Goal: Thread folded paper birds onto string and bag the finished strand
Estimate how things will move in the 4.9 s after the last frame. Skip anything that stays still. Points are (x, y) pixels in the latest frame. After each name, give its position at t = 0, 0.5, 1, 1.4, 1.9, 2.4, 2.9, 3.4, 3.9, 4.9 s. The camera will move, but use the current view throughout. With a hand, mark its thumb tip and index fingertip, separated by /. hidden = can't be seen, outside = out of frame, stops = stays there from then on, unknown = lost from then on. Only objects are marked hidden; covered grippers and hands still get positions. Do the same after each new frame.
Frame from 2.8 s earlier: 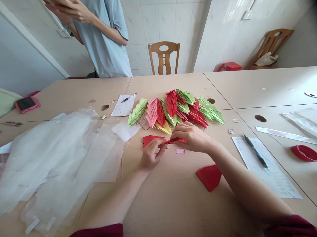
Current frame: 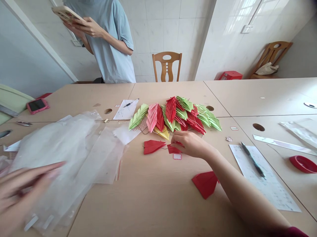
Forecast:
red folded paper bird bunch: (174, 149) (172, 150) (171, 145) (171, 148) (172, 150) (171, 144) (169, 146) (169, 151) (172, 142) (169, 142)
right hand: (173, 144)/(174, 146) (171, 144)/(171, 147) (173, 143)/(172, 144) (170, 145)/(169, 148) (177, 144)/(174, 148) (178, 145)/(175, 143) (179, 141)/(176, 141) (174, 143)/(173, 145) (179, 138)/(176, 138) (178, 140)/(175, 140)

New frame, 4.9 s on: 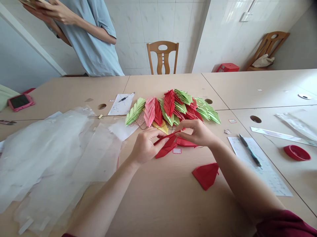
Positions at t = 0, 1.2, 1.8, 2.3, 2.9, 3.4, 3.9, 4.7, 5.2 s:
red folded paper bird bunch: (168, 137) (170, 134) (168, 139) (168, 143) (168, 137) (169, 136) (168, 136) (175, 142) (179, 140)
left hand: (167, 139)/(168, 138) (168, 139)/(166, 137) (168, 142)/(167, 141) (169, 143)/(167, 149) (163, 139)/(158, 147) (165, 139)/(159, 146) (163, 138)/(159, 146) (170, 147)/(169, 149) (160, 138)/(168, 142)
right hand: (178, 134)/(175, 135) (181, 132)/(178, 128) (174, 138)/(171, 140) (169, 142)/(169, 145) unknown

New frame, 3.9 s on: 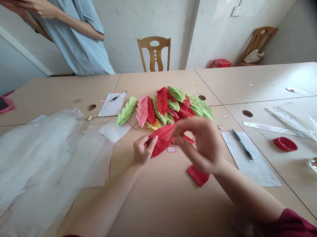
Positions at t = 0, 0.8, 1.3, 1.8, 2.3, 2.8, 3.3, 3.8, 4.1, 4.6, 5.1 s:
red folded paper bird bunch: (161, 136) (169, 141) (173, 139) (178, 135) (178, 134) (174, 135) (167, 133) stops
red folded paper bird stack: (158, 151) (158, 151) (154, 150) (154, 145) (151, 146) (152, 144) (138, 143) stops
left hand: (156, 139)/(153, 146) (164, 147)/(163, 149) (152, 139)/(161, 142) (158, 148)/(160, 136) (151, 151)/(159, 138) (162, 140)/(157, 133) (163, 141)/(164, 142) (168, 144)/(167, 148) (167, 146)/(166, 150) (166, 145)/(165, 146) (167, 145)/(167, 145)
right hand: (183, 148)/(180, 136) (165, 148)/(167, 154) (169, 146)/(169, 147) (175, 139)/(176, 143) (177, 138)/(177, 143) (174, 139)/(177, 146) (172, 141)/(175, 140) (169, 142)/(170, 144) (168, 145)/(171, 148) (173, 139)/(174, 140) (169, 142)/(174, 141)

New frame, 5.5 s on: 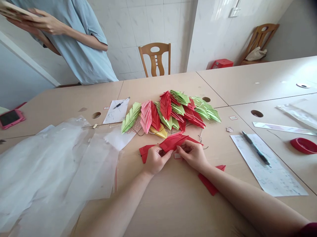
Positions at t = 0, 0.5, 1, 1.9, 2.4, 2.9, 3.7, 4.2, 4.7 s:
left hand: (174, 151)/(174, 152) (175, 151)/(167, 158) (172, 148)/(172, 149) (172, 152)/(170, 160) (168, 151)/(168, 155) (171, 152)/(169, 158) (168, 150)/(168, 155) (172, 153)/(169, 158) (172, 154)/(170, 161)
right hand: (177, 148)/(181, 153) (191, 134)/(190, 138) (179, 145)/(182, 146) (178, 150)/(178, 145) (177, 148)/(177, 153) (178, 149)/(180, 155) (177, 148)/(180, 147) (177, 148)/(177, 150) (177, 151)/(179, 155)

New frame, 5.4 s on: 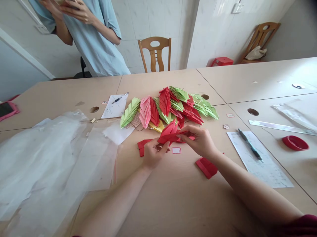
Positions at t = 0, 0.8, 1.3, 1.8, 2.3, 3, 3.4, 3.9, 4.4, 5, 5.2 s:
red folded paper bird bunch: (169, 134) (167, 137) (164, 137) (168, 147) (167, 135) (172, 147) (173, 139) (176, 138) (172, 138) (170, 147) (172, 146)
left hand: (170, 143)/(169, 144) (175, 147)/(173, 146) (167, 144)/(165, 148) (170, 147)/(170, 146) (163, 141)/(162, 135) (171, 150)/(175, 145) (168, 144)/(169, 143) (177, 153)/(175, 135) (167, 143)/(168, 140) (171, 147)/(171, 150) (169, 146)/(168, 151)
right hand: (180, 135)/(179, 135) (178, 142)/(176, 143) (177, 145)/(177, 143) (175, 142)/(177, 141) (189, 129)/(187, 126) (179, 145)/(178, 146) (180, 149)/(175, 131) (182, 133)/(179, 131) (178, 140)/(177, 135) (175, 147)/(172, 148) (177, 143)/(175, 143)

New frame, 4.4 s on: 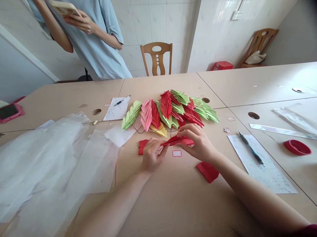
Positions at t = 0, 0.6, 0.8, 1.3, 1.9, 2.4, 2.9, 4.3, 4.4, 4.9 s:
red folded paper bird bunch: (173, 141) (171, 150) (173, 148) (165, 142) (165, 138) (173, 138) (179, 136) (176, 140) stops
red folded paper bird stack: (143, 146) (143, 146) (143, 146) (151, 142) (150, 147) (158, 150) (155, 157) (159, 162) (160, 163) (162, 167)
left hand: (168, 145)/(169, 142) (172, 150)/(172, 152) (170, 148)/(169, 153) (158, 141)/(154, 145) (155, 138)/(153, 146) (165, 155)/(166, 141) (161, 157)/(169, 150) (157, 169)/(173, 163) (156, 168)/(174, 164) (165, 161)/(173, 162)
right hand: (179, 142)/(178, 138) (175, 149)/(173, 150) (178, 145)/(176, 146) (177, 142)/(175, 132) (173, 150)/(170, 144) (175, 142)/(175, 150) (183, 137)/(190, 144) (180, 140)/(185, 148) (179, 140)/(186, 148) (179, 137)/(186, 147)

